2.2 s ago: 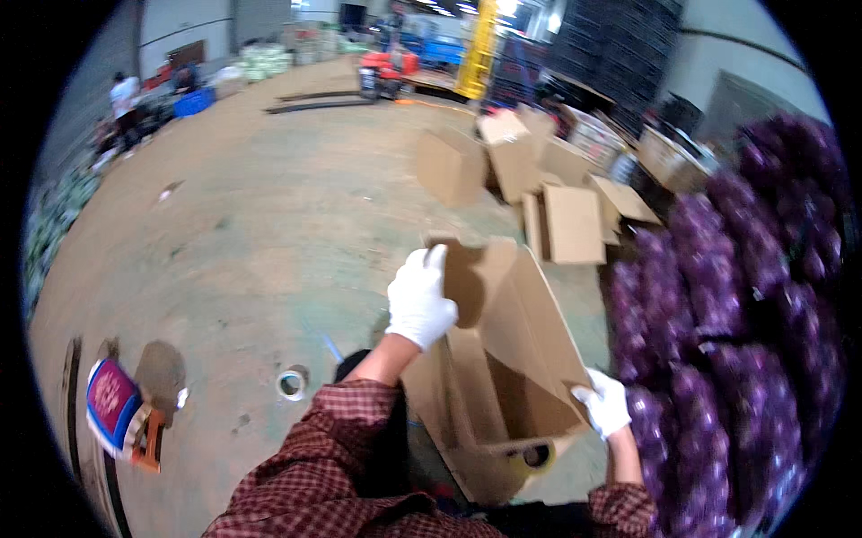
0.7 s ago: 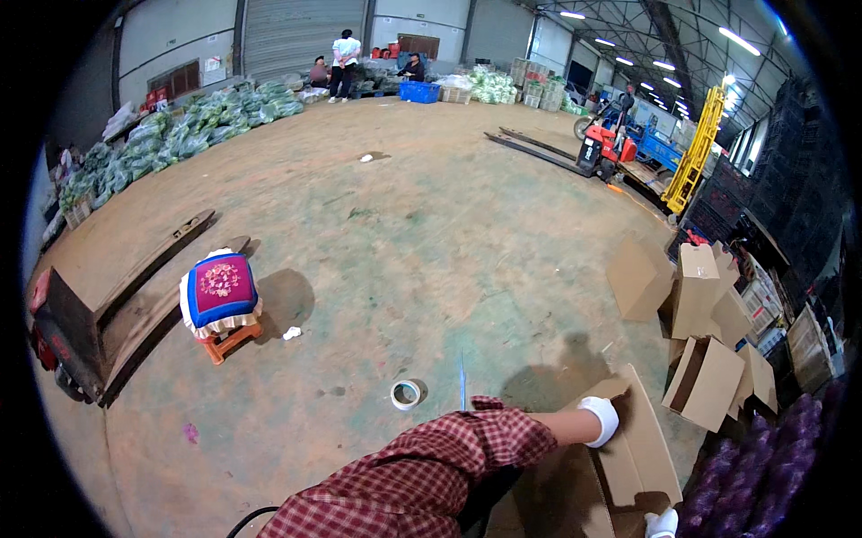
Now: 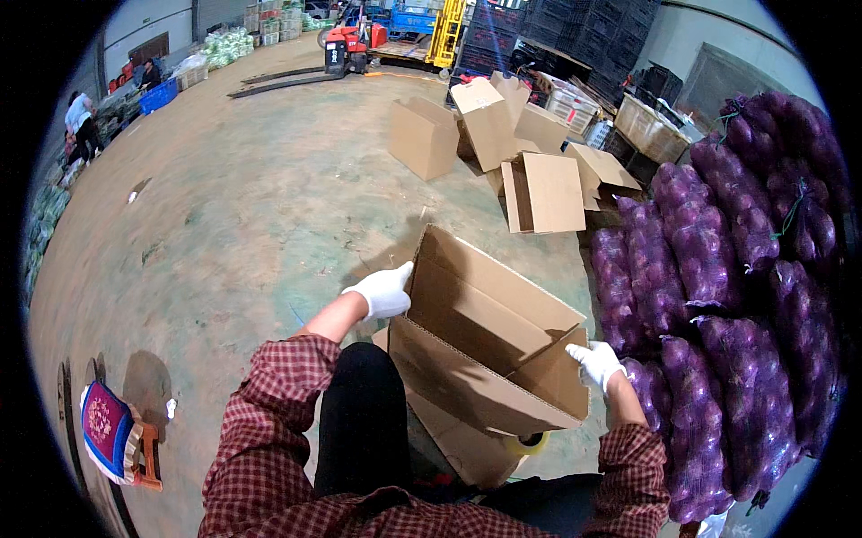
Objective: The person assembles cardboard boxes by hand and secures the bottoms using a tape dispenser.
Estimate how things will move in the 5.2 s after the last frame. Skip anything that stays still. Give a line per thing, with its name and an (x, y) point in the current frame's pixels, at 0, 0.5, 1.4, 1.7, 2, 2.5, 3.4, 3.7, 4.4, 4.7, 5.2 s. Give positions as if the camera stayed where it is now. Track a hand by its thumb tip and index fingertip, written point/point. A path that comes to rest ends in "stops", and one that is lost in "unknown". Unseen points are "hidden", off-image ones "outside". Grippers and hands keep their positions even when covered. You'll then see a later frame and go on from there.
brown cardboard box: (488, 336) (514, 345) (498, 335) (486, 324) (467, 337) (495, 336) (507, 338) (512, 337) (500, 344) (500, 341) (498, 352)
black tape dispenser with tape roll: (529, 443) (529, 443) (529, 443) (529, 443) (529, 443) (529, 443) (529, 443) (532, 419) (526, 425) (565, 405) (542, 334)
left hand: (405, 302)/(409, 264) (456, 326)/(465, 313) (500, 340)/(476, 318) (479, 362)/(489, 340) (475, 357)/(481, 341) (494, 317)/(498, 290) (497, 345)/(490, 310) (499, 348)/(493, 308) (490, 355)/(485, 312) (486, 360)/(482, 317) (496, 355)/(469, 308)
right hand: (565, 352)/(576, 362) (587, 347)/(590, 337) (567, 327)/(574, 328) (573, 287)/(585, 265) (531, 346)/(544, 329) (459, 415)/(470, 401) (509, 354)/(542, 366) (530, 405)/(535, 409) (499, 424)/(518, 429) (582, 397)/(572, 401) (573, 323)/(563, 327)

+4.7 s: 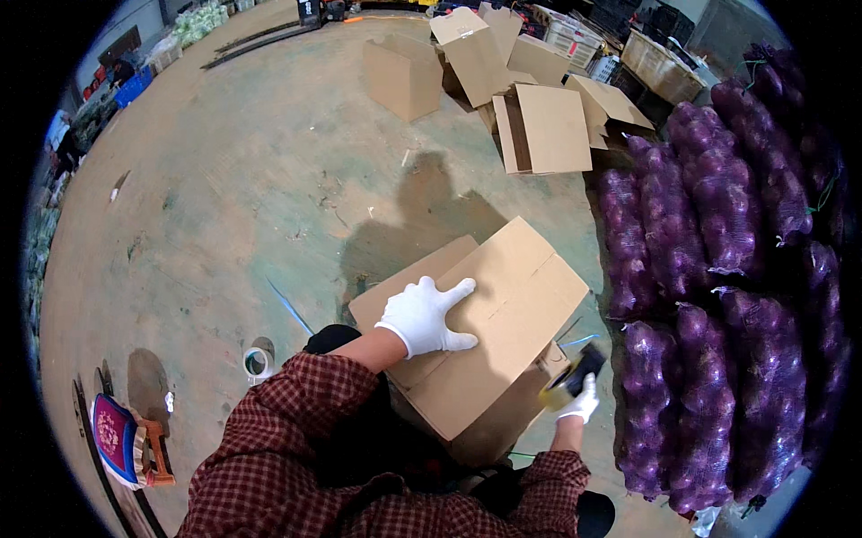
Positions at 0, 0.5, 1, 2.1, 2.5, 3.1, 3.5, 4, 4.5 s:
brown cardboard box: (488, 323) (484, 338) (474, 348) (474, 348) (474, 348) (474, 348) (474, 348) (474, 348) (461, 341)
black tape dispenser with tape roll: (572, 378) (544, 312) (540, 305) (545, 291) (551, 300) (534, 308) (534, 308) (535, 306) (526, 300)
left hand: (472, 343)/(469, 288) (485, 337)/(453, 277) (476, 235)/(494, 265) (449, 215)/(443, 226) (452, 228)/(446, 238) (455, 250)/(447, 260) (474, 284)/(458, 289) (477, 267)/(485, 273) (506, 407)/(497, 350)
right hand: (591, 373)/(580, 374) (582, 303)/(569, 305) (576, 289)/(566, 297) (592, 293)/(572, 281) (597, 311)/(579, 297) (570, 285)/(556, 289) (568, 276)/(555, 290) (572, 275)/(556, 283) (559, 261)/(546, 267)

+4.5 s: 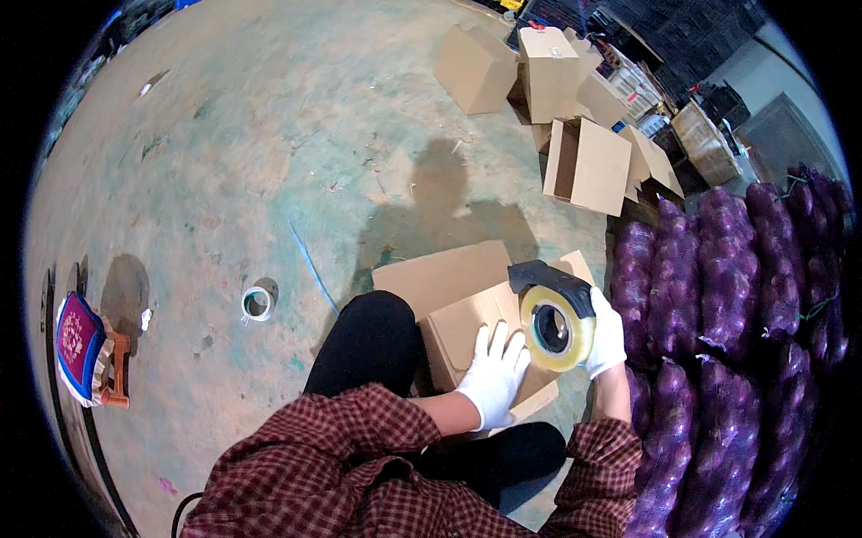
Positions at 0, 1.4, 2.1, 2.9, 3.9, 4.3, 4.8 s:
brown cardboard box: (492, 336) (516, 313) (507, 331) (495, 329) (512, 359) stops
black tape dispenser with tape roll: (552, 315) (584, 425) (597, 437) (623, 421) (603, 433) (615, 415) (584, 393)
left hand: (515, 405)/(520, 352) (491, 387)/(503, 328) (443, 387)/(489, 340) (453, 302)/(445, 253) (572, 366)/(562, 368) (470, 242)/(457, 242) (449, 273)/(438, 273)
right hand: (593, 290)/(577, 291) (555, 393)/(546, 405) (598, 404)/(585, 409) (638, 415)/(629, 401) (646, 427)/(617, 409) (637, 399)/(628, 399) (611, 375)/(606, 388)

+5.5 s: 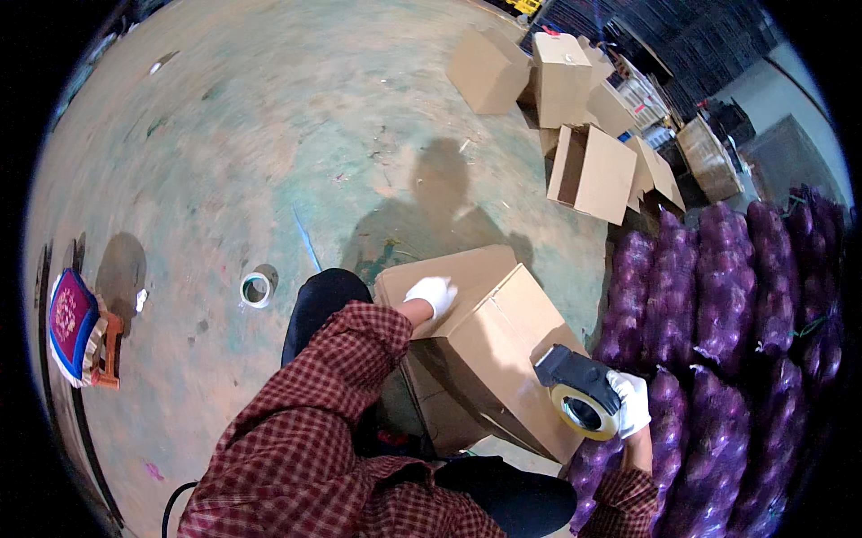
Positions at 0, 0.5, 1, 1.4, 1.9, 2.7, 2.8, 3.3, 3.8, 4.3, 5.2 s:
brown cardboard box: (512, 360) (530, 363) (536, 365) (523, 354) (506, 314) (484, 301) (588, 229) (659, 133) stops
black tape dispenser with tape roll: (579, 391) (592, 415) (586, 447) (586, 441) (551, 425) (495, 405) stops
brown cardboard box: (451, 289) (451, 289) (451, 289) (451, 289) (451, 289) (451, 289) (451, 289) (451, 289) (504, 343) (543, 353) (614, 409)
left hand: (457, 290)/(447, 287) (507, 373)/(528, 325) (486, 374)/(516, 334) (559, 448)/(562, 434) (556, 404)/(555, 385) (409, 297)/(407, 262) (483, 201)/(477, 153) (407, 302)/(403, 301) (406, 353)/(398, 356) (442, 329)/(433, 324) (501, 277)/(482, 266)
right hand: (610, 376)/(603, 388) (621, 416)/(615, 422) (602, 444)/(604, 447) (595, 425)/(597, 433) (558, 416)/(549, 426) (493, 393)/(509, 364) (607, 332)/(621, 311) (495, 389)/(500, 390) (462, 411)/(480, 410) (477, 402)/(491, 408) (574, 374)/(584, 363)

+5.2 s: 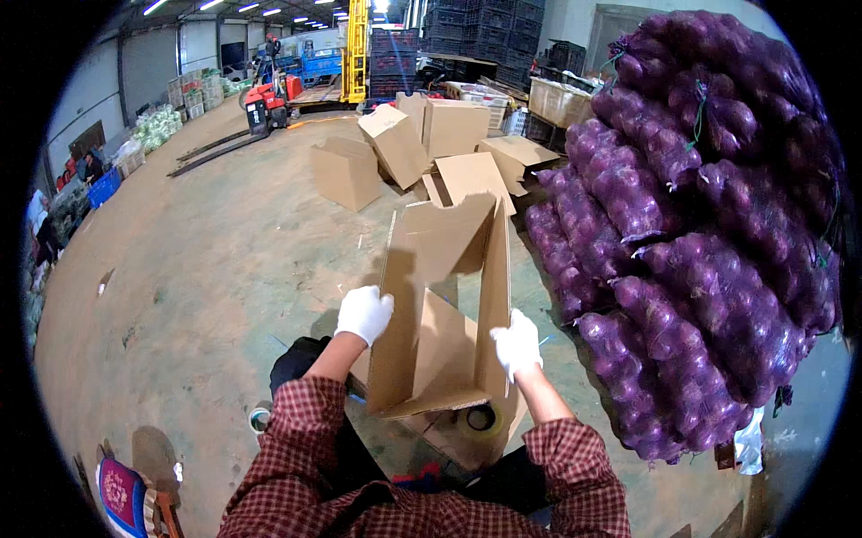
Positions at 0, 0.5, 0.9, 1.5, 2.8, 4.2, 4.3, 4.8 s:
brown cardboard box: (442, 307) (433, 273) (427, 312) (416, 296) (459, 301) (441, 320) (442, 325) (443, 331)
left hand: (388, 300)/(376, 302) (404, 256)/(391, 254) (438, 264)/(429, 261) (340, 315)/(332, 320) (412, 341)/(422, 310) (430, 315)/(415, 289) (435, 319)/(410, 294) (438, 337)/(415, 303)
right hand: (493, 330)/(502, 319) (551, 264)/(573, 238) (522, 308)/(531, 312) (521, 305)/(524, 307) (465, 314)/(482, 293) (431, 353)/(450, 370) (442, 348)/(468, 365) (476, 355)/(483, 355)

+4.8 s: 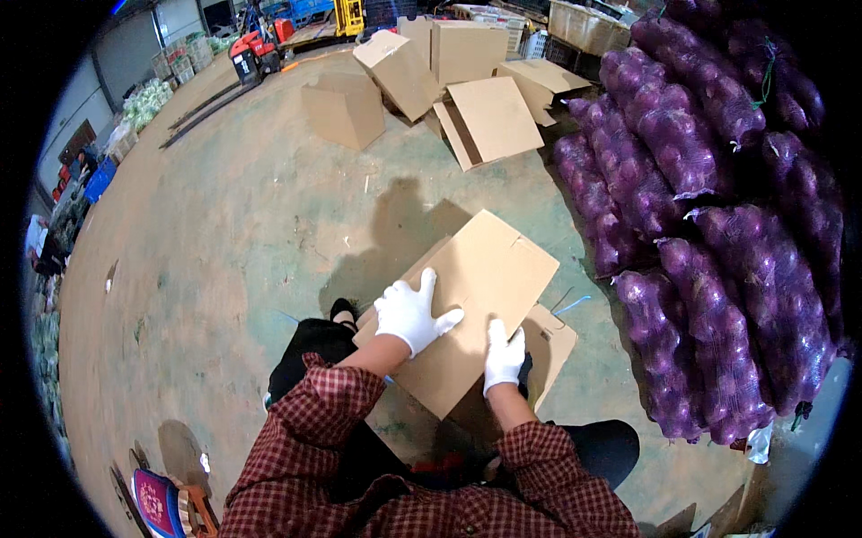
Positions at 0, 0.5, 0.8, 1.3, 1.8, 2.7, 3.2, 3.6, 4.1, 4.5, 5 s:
black tape dispenser with tape roll: (524, 377) (525, 392) (529, 376) (611, 272) (500, 302) (497, 299) (494, 295) (497, 301) (488, 304) (493, 301) (496, 298)
brown cardboard box: (465, 309) (486, 327) (479, 322) (485, 337) (485, 343) (469, 345) (469, 345) (469, 345) (469, 345) (469, 345) (464, 334)
left hand: (458, 316)/(428, 272) (483, 338)/(447, 292) (474, 332)/(439, 287) (488, 349)/(453, 301) (480, 339)/(448, 292) (467, 272)/(474, 258) (464, 263)/(466, 262) (416, 240)/(414, 245) (458, 298)/(447, 300) (436, 289)/(435, 296) (499, 385)/(480, 340)
right hand: (504, 328)/(512, 325) (507, 355)/(512, 360) (524, 340)/(522, 341) (643, 281)/(635, 274) (540, 290)/(531, 289) (538, 286)/(530, 288) (541, 287)/(528, 285) (540, 287)/(530, 288) (538, 283)/(530, 288) (541, 281)/(529, 283) (534, 273)/(521, 273)

